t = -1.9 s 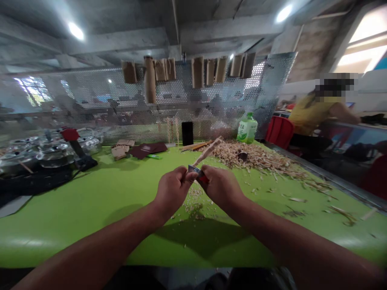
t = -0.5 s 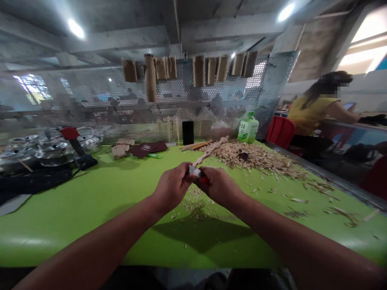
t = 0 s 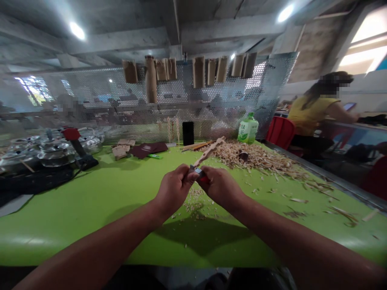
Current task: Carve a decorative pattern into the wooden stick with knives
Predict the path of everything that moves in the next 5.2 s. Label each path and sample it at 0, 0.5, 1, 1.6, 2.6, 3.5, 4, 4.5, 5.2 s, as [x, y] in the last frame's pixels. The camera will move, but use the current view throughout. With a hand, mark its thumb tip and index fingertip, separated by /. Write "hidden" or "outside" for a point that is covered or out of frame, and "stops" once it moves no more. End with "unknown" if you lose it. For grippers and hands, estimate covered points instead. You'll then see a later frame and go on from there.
left hand: [196, 174]/[189, 180] [196, 174]/[190, 177] [197, 172]/[193, 178] [197, 173]/[189, 181] [196, 172]/[186, 181] [200, 176]/[200, 165] [198, 174]/[192, 178] [197, 173]/[191, 180] [197, 170]/[189, 180]

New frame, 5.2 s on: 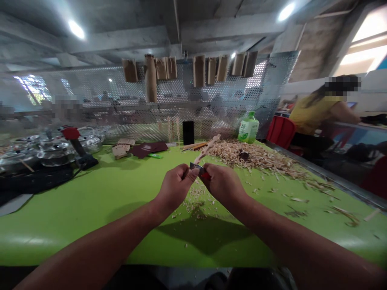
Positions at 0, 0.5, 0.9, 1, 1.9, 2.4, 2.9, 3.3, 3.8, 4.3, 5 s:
carved wooden stick: [200, 157] [199, 156] [185, 152] [186, 152] [194, 156] [194, 157] [191, 155] [190, 151] [193, 150] [198, 152] [199, 154]
red and black utility knife: [205, 174] [205, 173] [213, 165] [212, 167] [206, 165] [205, 167] [210, 162] [208, 166] [203, 169] stops
left hand: [197, 170]/[189, 180] [198, 169]/[197, 173] [188, 162]/[187, 167] [189, 163]/[190, 165] [193, 169]/[199, 167] [195, 169]/[193, 177] [192, 166]/[192, 164] [191, 163]/[193, 162] [192, 168]/[196, 162] [195, 168]/[199, 168] [197, 168]/[197, 173]
right hand: [201, 174]/[207, 179] [194, 175]/[203, 179] [199, 165]/[205, 170] [198, 168]/[205, 168] [202, 164]/[207, 173] [201, 166]/[207, 175] [205, 161]/[210, 172] [202, 165]/[205, 175] [197, 169]/[201, 172] [194, 173]/[201, 178] [194, 174]/[201, 180]

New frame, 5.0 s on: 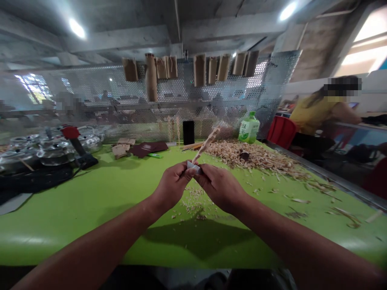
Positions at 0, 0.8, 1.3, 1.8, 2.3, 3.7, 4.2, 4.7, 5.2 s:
left hand: [197, 168]/[197, 173] [194, 169]/[193, 176] [195, 169]/[197, 170] [195, 168]/[198, 169] [194, 169]/[195, 172] [193, 170]/[191, 175] stops

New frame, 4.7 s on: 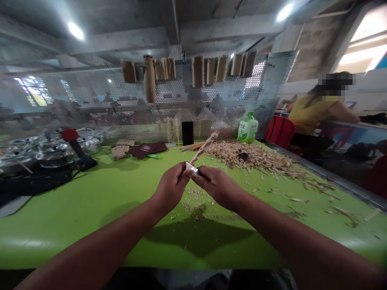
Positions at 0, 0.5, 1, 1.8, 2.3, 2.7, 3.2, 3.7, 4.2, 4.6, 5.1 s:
carved wooden stick: [198, 154] [197, 156] [197, 155] [190, 153] [189, 156] [193, 156] [201, 165] [186, 169] [182, 163] [177, 158] [179, 158]
red and black utility knife: [200, 173] [200, 172] [201, 172] [219, 167] [216, 168] [218, 168] [228, 167] [226, 166] [214, 168] [203, 180] [200, 183]
left hand: [192, 169]/[192, 176] [192, 168]/[189, 177] [192, 168]/[187, 178] [192, 167]/[196, 162] [193, 167]/[188, 165] [193, 168]/[188, 168] [197, 174]/[195, 180] [195, 176]/[194, 176] [191, 169]/[191, 166] [186, 165]/[185, 162] [186, 163]/[189, 166]
right hand: [192, 176]/[201, 183] [192, 174]/[202, 182] [193, 174]/[202, 182] [203, 162]/[205, 163] [202, 164]/[201, 164] [203, 163]/[203, 161] [217, 148]/[220, 150] [214, 150]/[212, 149] [196, 168]/[202, 173] [190, 185]/[200, 188] [190, 187]/[200, 192]

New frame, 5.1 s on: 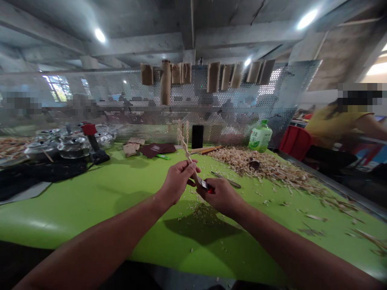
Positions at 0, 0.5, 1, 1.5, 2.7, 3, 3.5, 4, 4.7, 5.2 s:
carved wooden stick: [190, 160] [191, 161] [193, 164] [195, 163] [207, 158] [209, 159] [208, 160] [210, 161] [209, 162] [204, 161]
red and black utility knife: [209, 188] [207, 188] [209, 191] [210, 190] [212, 176] [211, 176] [211, 176] [211, 176] [211, 175] [216, 172]
left hand: [197, 165]/[199, 169] [197, 165]/[198, 173] [193, 163]/[199, 157] [196, 165]/[202, 160] [202, 175]/[207, 167] [204, 173]/[204, 173] [203, 171]/[202, 176] [203, 173]/[201, 180] [203, 171]/[202, 178] [204, 172]/[206, 173]
right hand: [199, 190]/[208, 197] [196, 194]/[206, 196] [195, 197]/[202, 201] [196, 197]/[202, 201] [205, 178]/[212, 184] [202, 178]/[213, 186] [204, 177]/[213, 185] [203, 178]/[213, 187] [204, 177]/[213, 184] [206, 175]/[211, 175]

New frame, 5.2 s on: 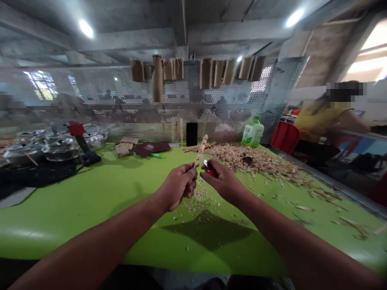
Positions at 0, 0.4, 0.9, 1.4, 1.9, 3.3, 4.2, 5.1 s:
red and black utility knife: [210, 169] [213, 163] [210, 167] [210, 171] [213, 164] [205, 173] stops
left hand: [198, 170]/[200, 171] [195, 167]/[196, 174] [195, 168]/[195, 180] [198, 172]/[199, 176] [195, 166]/[197, 171] [198, 170]/[198, 174] stops
right hand: [201, 172]/[205, 172] [208, 165]/[208, 168] [205, 168]/[211, 175] [203, 171]/[211, 181] [206, 166]/[213, 174] [197, 177]/[206, 183] stops

